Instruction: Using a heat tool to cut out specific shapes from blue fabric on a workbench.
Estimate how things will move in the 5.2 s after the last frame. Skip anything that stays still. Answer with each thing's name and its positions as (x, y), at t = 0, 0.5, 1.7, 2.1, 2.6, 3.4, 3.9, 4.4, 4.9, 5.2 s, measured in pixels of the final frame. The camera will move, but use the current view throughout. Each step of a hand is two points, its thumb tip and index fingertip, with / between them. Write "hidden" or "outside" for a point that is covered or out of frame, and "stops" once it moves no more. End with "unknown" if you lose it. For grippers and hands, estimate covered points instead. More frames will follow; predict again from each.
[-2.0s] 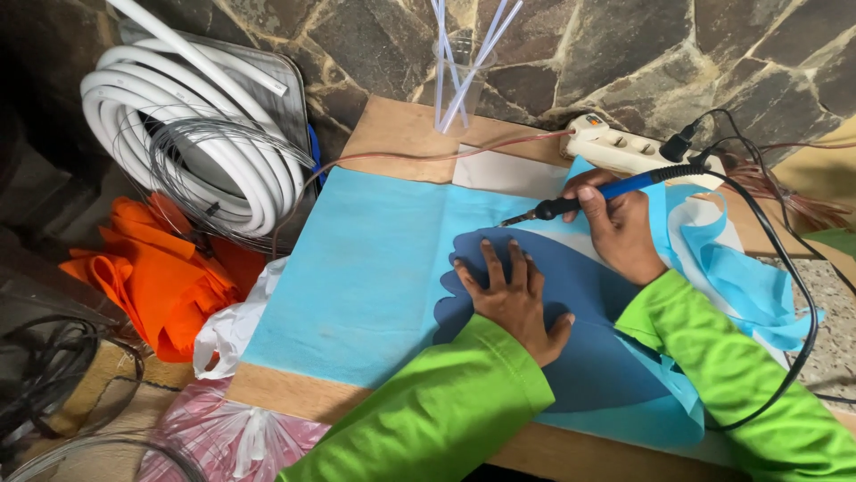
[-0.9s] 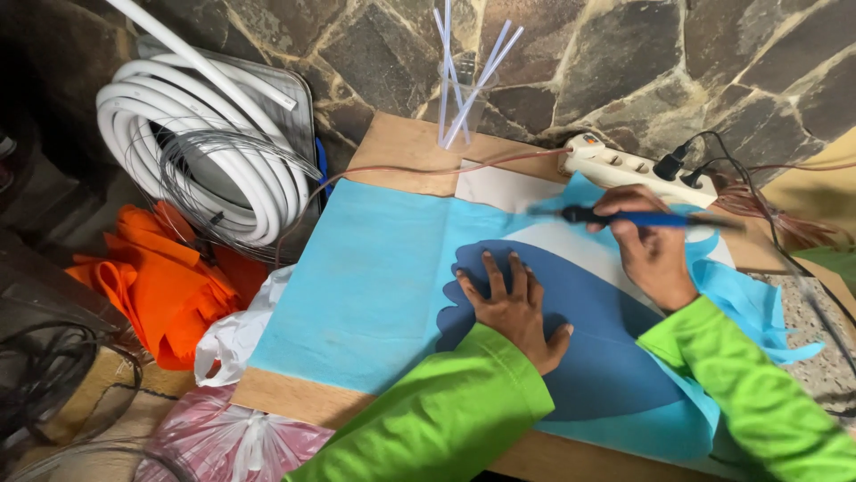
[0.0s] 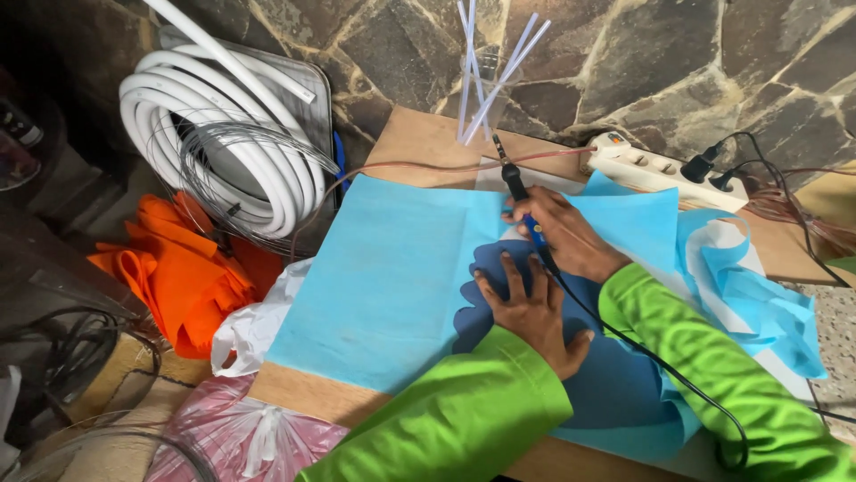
blue and black soldering iron: (526, 212) (593, 200) (594, 201) (599, 200) (608, 198) (599, 204) (580, 211) (575, 215) (567, 225) (564, 234)
right hand: (517, 234)/(519, 217) (597, 198)/(558, 188) (586, 192)/(563, 203) (595, 191)/(572, 201) (606, 187)/(585, 197) (592, 198)/(570, 208) (573, 200)/(553, 213) (562, 207)/(545, 217) (551, 217)/(537, 228) (548, 225)/(538, 240)

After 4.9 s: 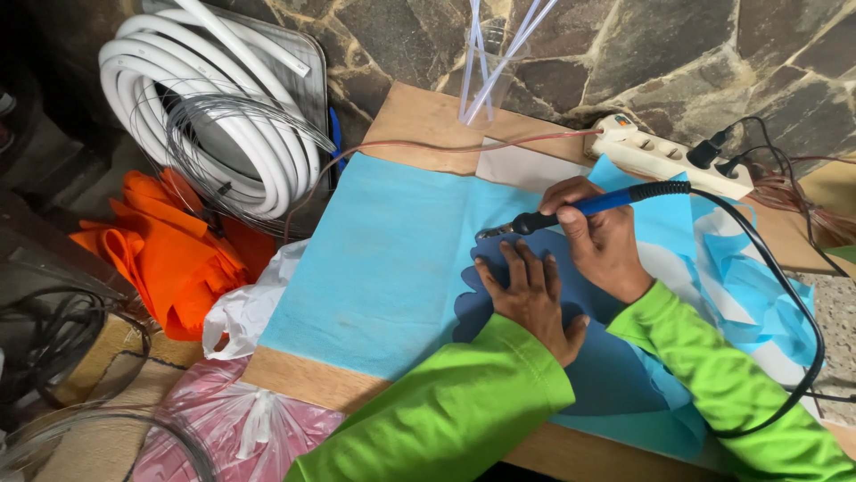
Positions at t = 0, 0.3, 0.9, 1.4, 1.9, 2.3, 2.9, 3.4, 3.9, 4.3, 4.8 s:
blue and black soldering iron: (578, 209) (574, 219) (569, 234) (564, 242) (562, 248) (559, 257) (569, 269) (567, 279) (568, 280) (555, 287) (547, 294)
left hand: (583, 321)/(548, 258) (583, 322)/(546, 260) (569, 329)/(548, 280) (569, 334)/(546, 282) (570, 333)/(546, 279) (571, 332)/(546, 278) (564, 338)/(546, 292) (568, 352)/(543, 291) (566, 349)/(544, 301) (564, 365)/(545, 305) (565, 364)/(544, 303)
right hand: (562, 201)/(546, 212) (559, 209)/(547, 224) (552, 225)/(543, 232) (547, 232)/(535, 239) (540, 239)/(531, 247) (535, 247)/(528, 253) (541, 258)/(537, 263) (547, 266)/(539, 266) (542, 267)/(539, 267) (523, 276)/(527, 276) (520, 281)/(524, 283)

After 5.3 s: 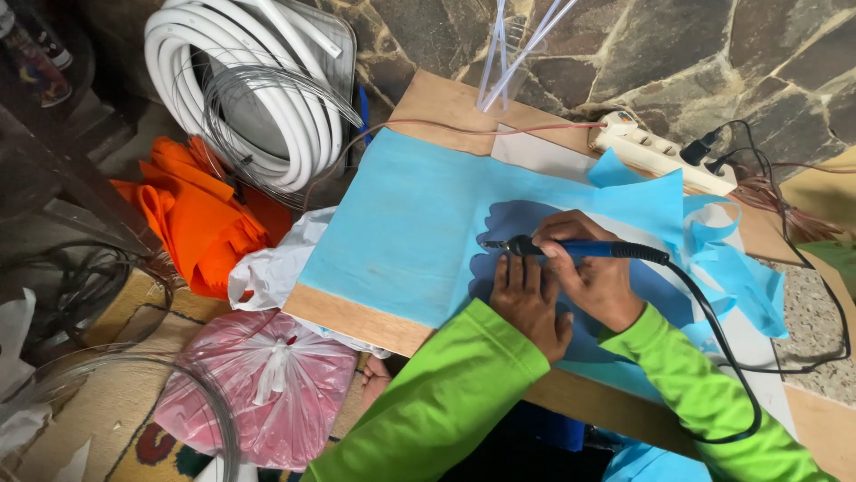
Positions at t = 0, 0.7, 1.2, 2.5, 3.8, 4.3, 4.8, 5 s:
blue and black soldering iron: (567, 249) (587, 254) (570, 244) (582, 249) (592, 242) (579, 240) (590, 238) (592, 240)
right hand: (547, 235)/(540, 239) (562, 241)/(558, 242) (545, 232)/(541, 237) (562, 237)/(551, 244) (580, 228)/(563, 239) (562, 227)/(549, 239) (576, 222)/(558, 235) (577, 227)/(560, 234)

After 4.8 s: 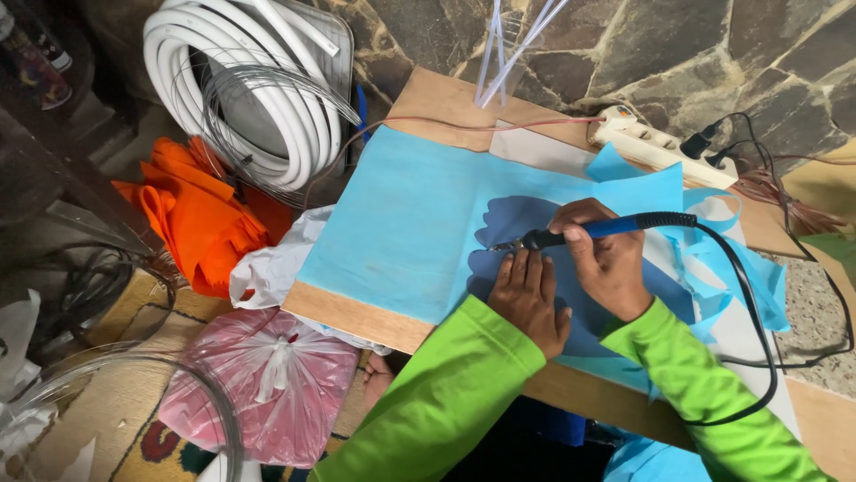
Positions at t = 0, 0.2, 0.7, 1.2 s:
blue and black soldering iron: (586, 232) (588, 233) (568, 234) (661, 245)
right hand: (571, 215)/(554, 228) (572, 220)/(556, 228) (549, 224)/(540, 228) (641, 257)/(634, 217)

